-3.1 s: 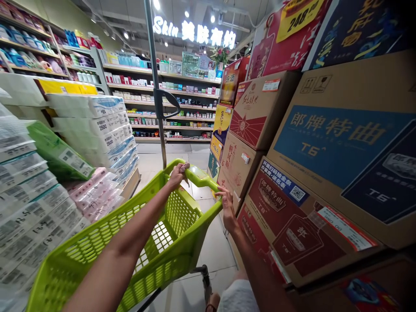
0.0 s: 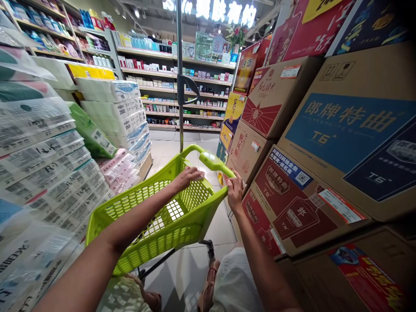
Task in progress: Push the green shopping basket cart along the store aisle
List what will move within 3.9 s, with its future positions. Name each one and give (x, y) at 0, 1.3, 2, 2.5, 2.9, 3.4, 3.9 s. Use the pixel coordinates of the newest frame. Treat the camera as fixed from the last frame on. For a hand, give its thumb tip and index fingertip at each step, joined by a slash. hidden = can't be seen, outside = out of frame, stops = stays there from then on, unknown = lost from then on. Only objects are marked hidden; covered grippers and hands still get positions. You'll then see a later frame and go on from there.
green shopping cart: (162, 214) (166, 210) (166, 219) (171, 210) (165, 210) stops
small pinkish cleaning cloth: (197, 174) (209, 190) (201, 203) (193, 203) (184, 206) (156, 215) (166, 210)
left hand: (189, 176)/(202, 174) (206, 196)/(218, 189) (201, 211)/(209, 196) (188, 214)/(200, 199) (185, 217)/(195, 199) (163, 221)/(169, 204) (167, 223)/(176, 205)
right hand: (229, 180)/(226, 182) (234, 181)/(228, 179) (223, 187)/(221, 187) (217, 187)/(225, 192) (207, 186)/(217, 193) (200, 190)/(210, 196) (203, 191)/(211, 196)

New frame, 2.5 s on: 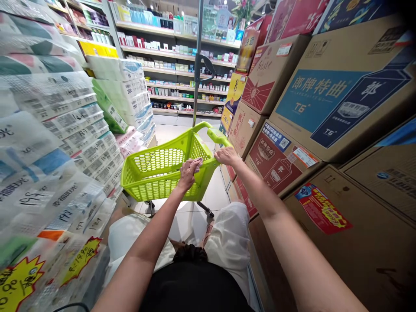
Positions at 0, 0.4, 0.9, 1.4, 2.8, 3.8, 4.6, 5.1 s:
small pinkish cleaning cloth: (194, 165) (187, 166) (165, 172) (173, 169) (132, 177) (192, 173) (197, 176) (182, 178)
left hand: (191, 172)/(200, 162) (188, 174)/(196, 161) (171, 176)/(176, 165) (174, 178)/(180, 166) (132, 186)/(139, 174) (190, 182)/(194, 170) (195, 185)/(198, 173) (180, 189)/(183, 176)
right hand: (213, 153)/(220, 158) (205, 151)/(214, 159) (200, 152)/(208, 161) (202, 152)/(209, 161) (203, 154)/(210, 161) (205, 152)/(208, 160) (207, 153)/(211, 161) (208, 153)/(212, 160)

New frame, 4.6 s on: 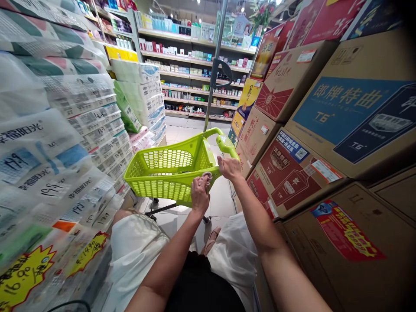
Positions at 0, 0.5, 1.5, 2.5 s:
small pinkish cleaning cloth: (205, 179) (190, 181) (153, 190) (163, 190)
left hand: (203, 189)/(207, 177) (187, 192)/(192, 179) (154, 198)/(154, 187) (168, 194)/(163, 188)

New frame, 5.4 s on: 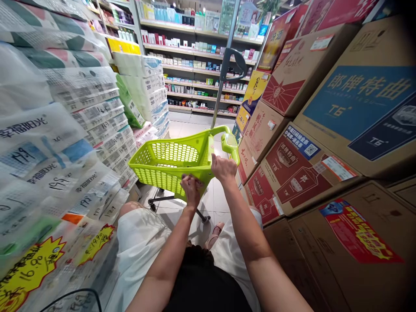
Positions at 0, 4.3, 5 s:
green shopping cart: (183, 161) (185, 169) (188, 171)
small pinkish cleaning cloth: (188, 179) (131, 184) (139, 178)
left hand: (195, 185)/(198, 181) (134, 182)/(129, 179) (144, 182)/(140, 180)
right hand: (213, 155)/(217, 165) (220, 161)/(224, 169) (224, 160)/(227, 168)

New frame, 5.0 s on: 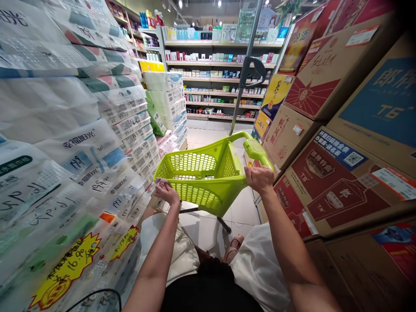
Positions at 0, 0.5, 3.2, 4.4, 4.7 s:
green shopping cart: (208, 177) (207, 177) (218, 174) (226, 177) (227, 174)
small pinkish cleaning cloth: (162, 182) (194, 180) hidden (199, 191) (187, 181)
left hand: (166, 186)/(163, 183) (189, 182)/(191, 180) unknown
right hand: (246, 167)/(249, 175) (249, 167)/(251, 174) (229, 177)/(232, 182) (218, 194)/(219, 204) (218, 195)/(221, 205)

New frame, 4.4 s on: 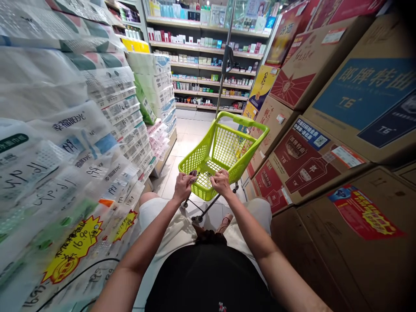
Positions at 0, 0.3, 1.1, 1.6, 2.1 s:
small pinkish cleaning cloth: (193, 174) (181, 166) (181, 169) (183, 170) (177, 173)
left hand: (189, 177)/(191, 175) (182, 171)/(184, 169) (181, 172)/(183, 170) (184, 175)/(186, 172) (178, 175)/(177, 172)

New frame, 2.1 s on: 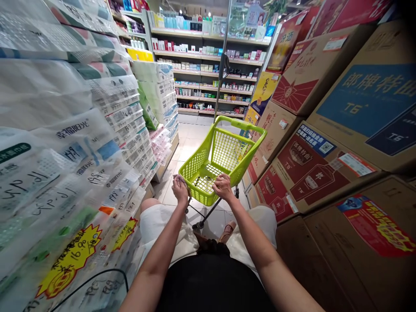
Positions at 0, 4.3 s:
small pinkish cleaning cloth: (179, 180) (194, 196)
left hand: (180, 182)/(179, 179) (189, 187)/(186, 191)
right hand: (214, 184)/(217, 191) (208, 189)/(208, 195)

